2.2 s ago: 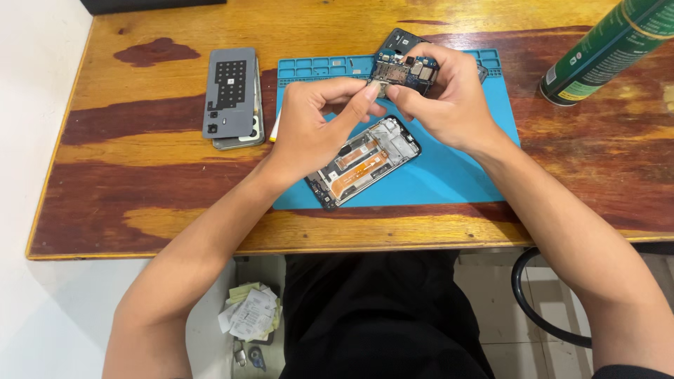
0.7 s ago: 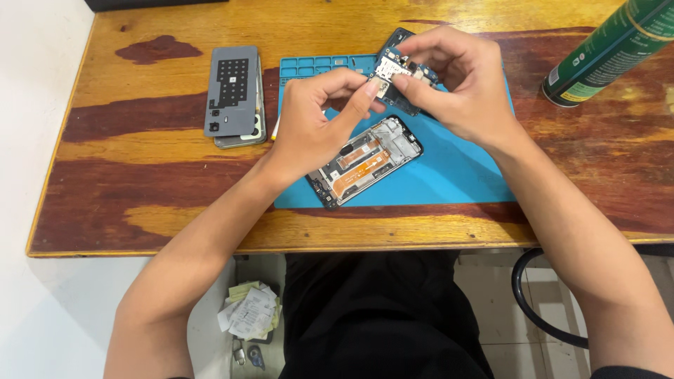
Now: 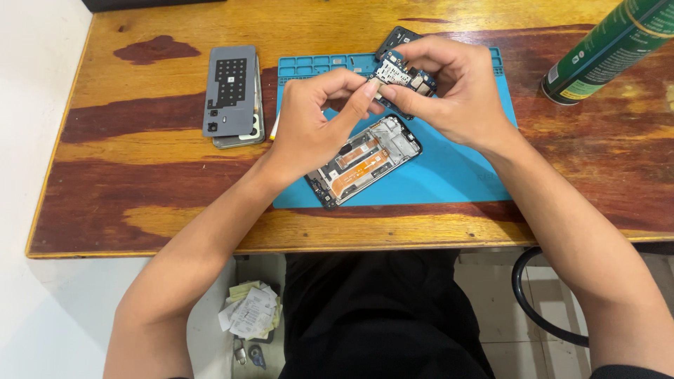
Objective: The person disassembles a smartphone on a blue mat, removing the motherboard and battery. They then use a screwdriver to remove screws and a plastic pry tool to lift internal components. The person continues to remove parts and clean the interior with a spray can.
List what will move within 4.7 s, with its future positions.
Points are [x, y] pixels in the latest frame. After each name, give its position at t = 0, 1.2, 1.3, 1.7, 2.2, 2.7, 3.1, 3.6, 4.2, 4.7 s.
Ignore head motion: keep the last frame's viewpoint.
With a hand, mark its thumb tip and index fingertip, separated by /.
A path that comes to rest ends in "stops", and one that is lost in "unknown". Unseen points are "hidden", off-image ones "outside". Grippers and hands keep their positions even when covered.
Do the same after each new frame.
phone motherboard: [402, 78] [334, 10] [329, 9] [342, 15] [351, 25] [352, 25] [350, 30] [352, 39] [334, 76] [333, 89]
black cleaning brush: hidden [436, 32] [442, 15] [408, 52] [419, 25] [448, 17] [435, 67] [413, 86] [448, 84] [448, 84]
left hand: [375, 89]/[380, 92] [306, 29]/[324, 28] [303, 27]/[322, 27] [323, 41]/[336, 43] [325, 43]/[337, 39] [324, 42]/[340, 42] [322, 42]/[337, 53] [330, 48]/[342, 60] [324, 60]/[321, 66] [323, 90]/[303, 105]
right hand: [391, 90]/[393, 58] [443, 34]/[451, 39] [436, 33]/[452, 36] [398, 63]/[412, 66] [413, 37]/[437, 48] [435, 19]/[457, 38] [436, 55]/[442, 62] [425, 93]/[433, 81] [381, 121]/[377, 109] [381, 138]/[373, 124]

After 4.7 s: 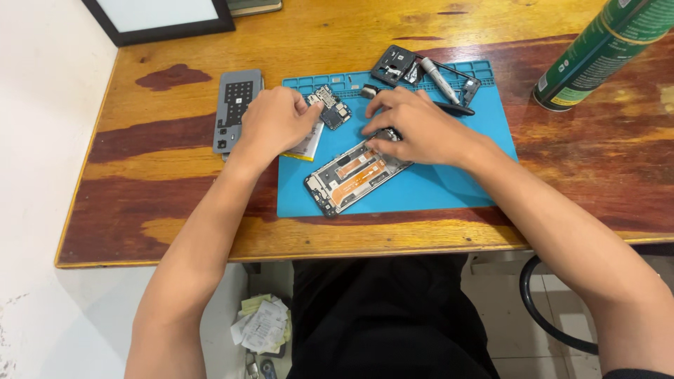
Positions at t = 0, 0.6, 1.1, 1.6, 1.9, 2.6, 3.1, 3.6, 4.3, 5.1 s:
opened phone frame with orange flex cables: [360, 173] [359, 172] [358, 170] [359, 170] [360, 169] [361, 171] [364, 172] [367, 171] [376, 175] [377, 169]
left hand: [321, 108]/[303, 122] [346, 155]/[338, 150] [349, 145]/[338, 144] [351, 172]/[346, 147] [353, 171]/[348, 145] [345, 186]/[365, 166] [343, 219]/[358, 166] [353, 207]/[359, 168] [343, 196]/[370, 182] [369, 199]/[386, 142]
right hand: [375, 150]/[368, 137] [375, 153]/[368, 142] [368, 150]/[363, 141] [370, 150]/[371, 146] [370, 153]/[373, 150] [385, 179]/[375, 173] [393, 149]/[385, 143] [406, 148]/[404, 138] [397, 115]/[382, 113] [400, 142]/[396, 135]

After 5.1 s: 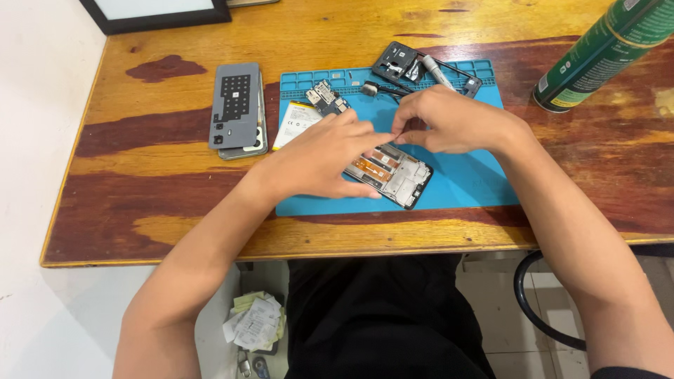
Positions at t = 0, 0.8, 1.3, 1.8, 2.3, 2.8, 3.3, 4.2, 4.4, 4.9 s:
opened phone frame with orange flex cables: [380, 171] [385, 170] [387, 172] [381, 170] [379, 166] [378, 166] [375, 166] [369, 158] stops
left hand: [372, 201]/[391, 143] [384, 167]/[396, 150] [371, 162]/[370, 162] [382, 210]/[390, 152] [362, 204]/[380, 166] [373, 210]/[370, 167] [380, 201]/[370, 165] [363, 196]/[365, 163] stops
right hand: [403, 143]/[399, 136] [408, 137]/[406, 133] [408, 141]/[405, 137] [409, 149]/[408, 152] [392, 143]/[386, 137] [398, 150]/[388, 146] [398, 148]/[391, 149] [397, 148]/[388, 148] stops

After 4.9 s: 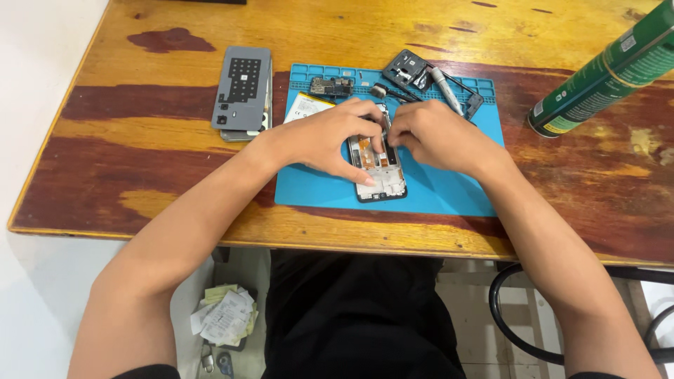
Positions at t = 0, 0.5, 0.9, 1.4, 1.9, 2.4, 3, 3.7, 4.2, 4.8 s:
left hand: [367, 186]/[375, 156] [369, 188]/[375, 156] [370, 188]/[377, 157] [371, 187]/[375, 159] [376, 176]/[378, 160] [374, 175]/[378, 159] [376, 175]/[380, 159] [375, 175]/[380, 159] [375, 182]/[381, 133] [389, 165]/[377, 161]

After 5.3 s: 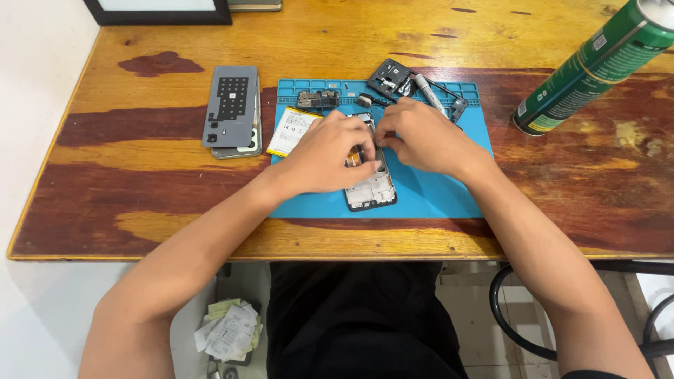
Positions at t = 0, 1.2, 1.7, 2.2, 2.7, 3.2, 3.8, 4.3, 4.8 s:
black cleaning brush: [384, 104] [384, 104] [407, 112] [424, 122] [421, 135] [420, 158] [424, 150] [424, 155] [427, 147]
left hand: [371, 172]/[364, 163] [356, 155]/[362, 156] [359, 156]/[366, 158] [357, 164]/[360, 154] [356, 167]/[357, 159] [354, 165]/[355, 158] [356, 168]/[356, 159] [356, 166]/[357, 157] [367, 138]/[376, 135]
right hand: [389, 145]/[383, 143] [392, 145]/[387, 149] [404, 131]/[419, 121] [420, 132]/[424, 125] [411, 138]/[442, 131] [413, 159]/[442, 148] [412, 150]/[440, 144] [414, 155]/[448, 140] [415, 149]/[449, 137]

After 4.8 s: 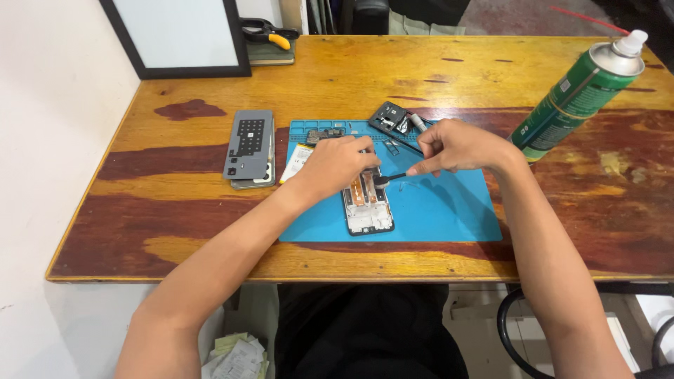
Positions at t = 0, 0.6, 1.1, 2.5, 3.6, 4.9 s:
black cleaning brush: [417, 171] [423, 159] [422, 158] [424, 155] [414, 163] [406, 177]
left hand: [368, 166]/[376, 164] [362, 162]/[373, 157] [358, 164]/[373, 157] [378, 170]/[371, 171] [363, 170]/[359, 169] [356, 175]/[350, 171]
right hand: [412, 176]/[443, 165] [418, 163]/[445, 159] [415, 163]/[442, 157] [419, 158]/[446, 154] [411, 167]/[440, 160] [397, 183]/[407, 180]

